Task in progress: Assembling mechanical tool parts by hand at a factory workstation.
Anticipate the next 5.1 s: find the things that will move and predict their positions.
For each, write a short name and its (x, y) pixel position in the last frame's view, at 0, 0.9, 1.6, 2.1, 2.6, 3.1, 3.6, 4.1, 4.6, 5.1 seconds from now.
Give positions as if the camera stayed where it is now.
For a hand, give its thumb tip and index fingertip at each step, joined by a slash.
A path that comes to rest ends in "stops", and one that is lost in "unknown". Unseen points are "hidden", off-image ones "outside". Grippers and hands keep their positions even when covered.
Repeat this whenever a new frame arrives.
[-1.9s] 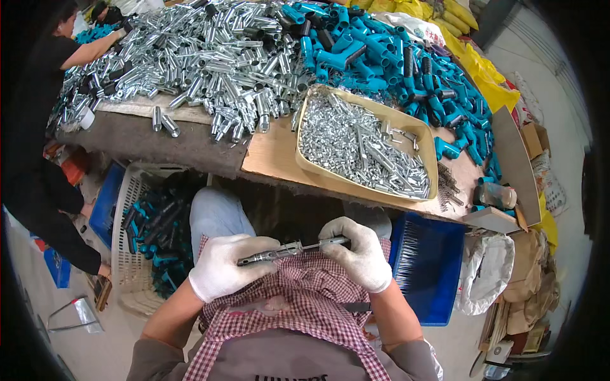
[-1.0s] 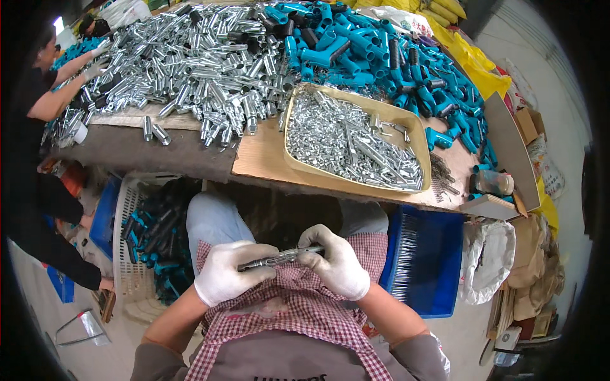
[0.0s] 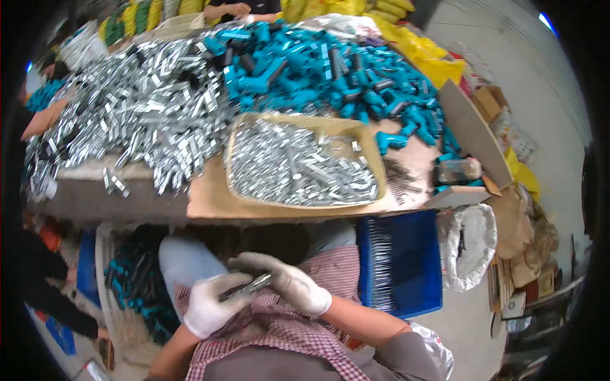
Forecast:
metal tool body: (248, 287) (238, 273) (234, 287) (238, 301) (237, 298) (232, 310) hidden hidden hidden hidden
teal plastic sleeve: hidden hidden (363, 149) (291, 278) (287, 279) (263, 300) (255, 304) (269, 289) (247, 280) (228, 289)
left hand: (250, 298)/(247, 280) (235, 285)/(232, 269) (235, 299)/(230, 278) (239, 315)/(236, 293) (238, 312)/(236, 291) (250, 321)/(248, 293) (270, 317)/(267, 285) (268, 310)/(260, 281) (248, 302)/(237, 275) (241, 300)/(233, 277)
right hand: (280, 278)/(244, 258) (366, 109)/(374, 103) (352, 164)/(353, 146) (303, 288)/(293, 266) (301, 288)/(290, 268) (275, 307)/(264, 288) (259, 300)/(249, 280) (298, 146)/(301, 142) (290, 159)/(288, 154) (250, 292)/(240, 283)

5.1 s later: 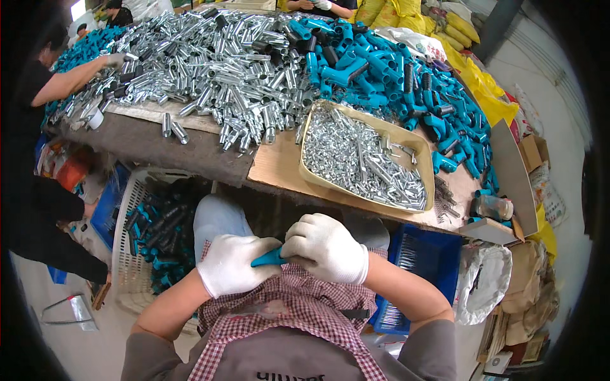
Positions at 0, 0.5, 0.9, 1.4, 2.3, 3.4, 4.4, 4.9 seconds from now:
teal plastic sleeve: (272, 257) (277, 267) (284, 272) (300, 253) (299, 248) (278, 251) (299, 246) (298, 212)
left hand: (279, 271)/(278, 248) (281, 279)/(274, 260) (283, 287)/(282, 266) (290, 268)/(292, 244) (282, 263)/(286, 228) (274, 264)/(279, 219) (291, 265)/(294, 242) (290, 239)/(290, 211)
right hand: (293, 265)/(288, 254) (298, 270)/(294, 260) (296, 282)/(296, 274) (340, 161)/(348, 153) (311, 224)/(310, 218) (294, 257)/(281, 238) (361, 150)/(360, 143) (302, 224)/(314, 205)

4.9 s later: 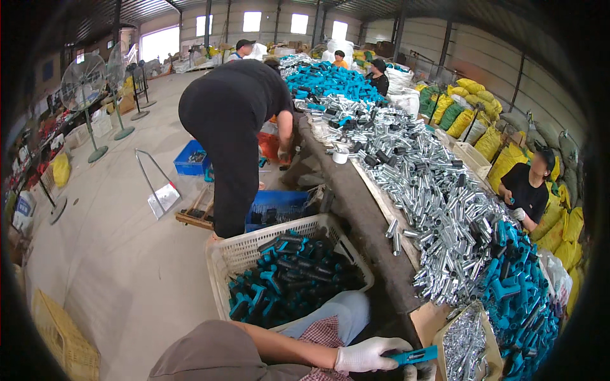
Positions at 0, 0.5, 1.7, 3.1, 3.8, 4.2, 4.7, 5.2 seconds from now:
metal tool body: hidden hidden hidden hidden (354, 374) outside outside outside
teal plastic sleeve: (412, 356) (410, 362) (405, 369) (399, 365) (394, 370) outside outside outside
black rubber grip: hidden hidden hidden (436, 367) outside outside outside outside
left hand: (393, 366)/(406, 351) (390, 369)/(404, 357) (396, 374)/(398, 368) (390, 364)/(396, 365) (389, 372)/(389, 369) outside outside outside
right hand: (408, 364)/(421, 360) (408, 368)/(415, 364) (398, 368)/(408, 364) (438, 380)/(451, 361) outside/(427, 379) outside/(438, 373) outside/(440, 378) outside/(426, 377)

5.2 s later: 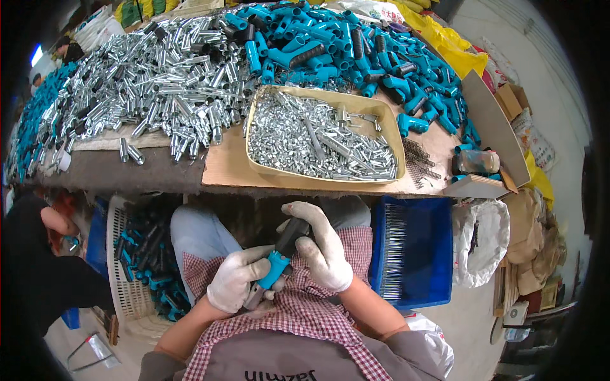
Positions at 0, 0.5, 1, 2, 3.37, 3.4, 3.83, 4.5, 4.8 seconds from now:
teal plastic sleeve: (274, 269) (275, 264) (272, 262) (282, 255) (272, 243) (271, 241) (274, 232) (256, 240) (252, 246)
black rubber grip: (292, 237) (294, 229) (293, 232) (290, 250) (286, 237) (285, 236) (281, 228) (263, 235) (261, 241)
dark coil spring: hidden hidden hidden hidden hidden hidden (308, 212) (291, 215) (291, 224)
teal pistol-grip handle: (410, 124) (410, 124) (410, 124) (410, 124) (410, 124) (410, 124) (402, 127) (351, 186) (334, 205)
left hand: (271, 260)/(285, 254) (275, 257)/(288, 249) (273, 258)/(285, 248) (291, 271)/(283, 237) (281, 262)/(277, 220) (282, 264)/(280, 222) (287, 254)/(271, 214) (269, 260)/(254, 219) (263, 268)/(250, 226)
right hand: (299, 243)/(293, 208) (287, 256)/(301, 197) (291, 251)/(298, 202) (415, 178)/(420, 175) (313, 227)/(312, 214) (310, 229)/(308, 214) (414, 123)/(412, 117) (355, 207)/(372, 172) (337, 222)/(354, 186)

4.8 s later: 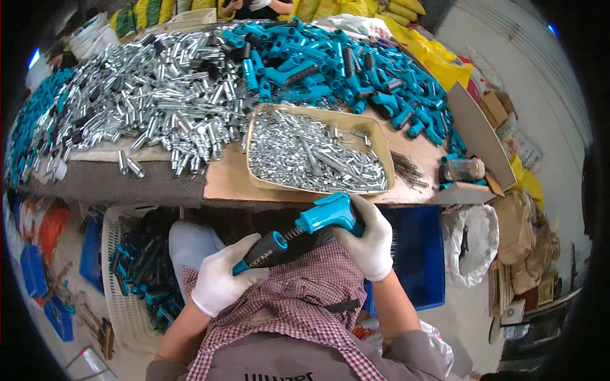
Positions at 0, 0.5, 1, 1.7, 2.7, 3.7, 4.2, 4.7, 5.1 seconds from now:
metal tool body: hidden hidden hidden hidden hidden (227, 241) (233, 238) (238, 240) (248, 227)
teal plastic sleeve: (255, 255) (249, 259) (244, 297) (250, 281) (253, 290) (251, 260) (254, 259) (260, 261) (265, 247)
black rubber grip: (264, 251) (259, 253) (258, 293) (259, 278) (260, 289) (271, 275) hidden hidden hidden
teal pistol-grip handle: (332, 214) (318, 219) (312, 255) (305, 255) (302, 279) (296, 295) hidden hidden hidden
left hand: (266, 275)/(253, 236) (261, 276)/(250, 239) (247, 305)/(260, 284) (247, 296)/(241, 272) (250, 296)/(250, 279) (135, 154)/(125, 146) (176, 156)/(161, 143) (159, 136)/(161, 135) (179, 166)/(180, 154)
right hand: (334, 230)/(350, 196) (328, 234)/(339, 197) (302, 291)/(277, 290) (347, 215)/(314, 189) (324, 212)/(305, 220) (253, 282)/(253, 268) (255, 279)/(251, 261) (258, 274)/(253, 261) (262, 260)/(259, 225)

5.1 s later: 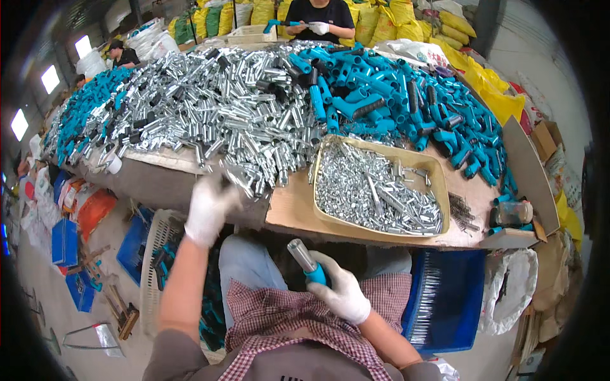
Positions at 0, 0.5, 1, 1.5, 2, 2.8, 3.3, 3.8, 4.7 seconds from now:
metal tool body: (301, 255) (302, 282) (303, 287) (311, 294) (309, 293) (311, 294) (324, 284) hidden hidden
teal plastic sleeve: (315, 276) (322, 292) (325, 296) (333, 300) (332, 300) (332, 299) (340, 290) (313, 264) hidden
black rubber grip: hidden hidden hidden hidden hidden hidden hidden (307, 271) (325, 283)
teal pistol-grip handle: hidden (371, 295) (392, 296) (387, 298) (392, 294) (387, 291) (338, 288) (296, 283) hidden
metal nozzle tube: (232, 178) (274, 268) (275, 276) (287, 287) (281, 285) (288, 290) (304, 273) hidden hidden
left hand: (239, 188)/(240, 176) (281, 275)/(279, 263) (283, 282)/(278, 273) (286, 297)/(290, 285) (282, 294)/(281, 276) (289, 303)/(297, 289) (286, 300)/(288, 262) (290, 302)/(296, 272) (322, 286)/(313, 271)
right hand: (310, 288)/(312, 254) (314, 299)/(312, 274) (310, 300)/(315, 282) (313, 307)/(315, 288) (313, 306)/(316, 287) (312, 305)/(316, 286) (327, 300)/(324, 282) (315, 265)/(315, 259) (304, 259)/(303, 255)

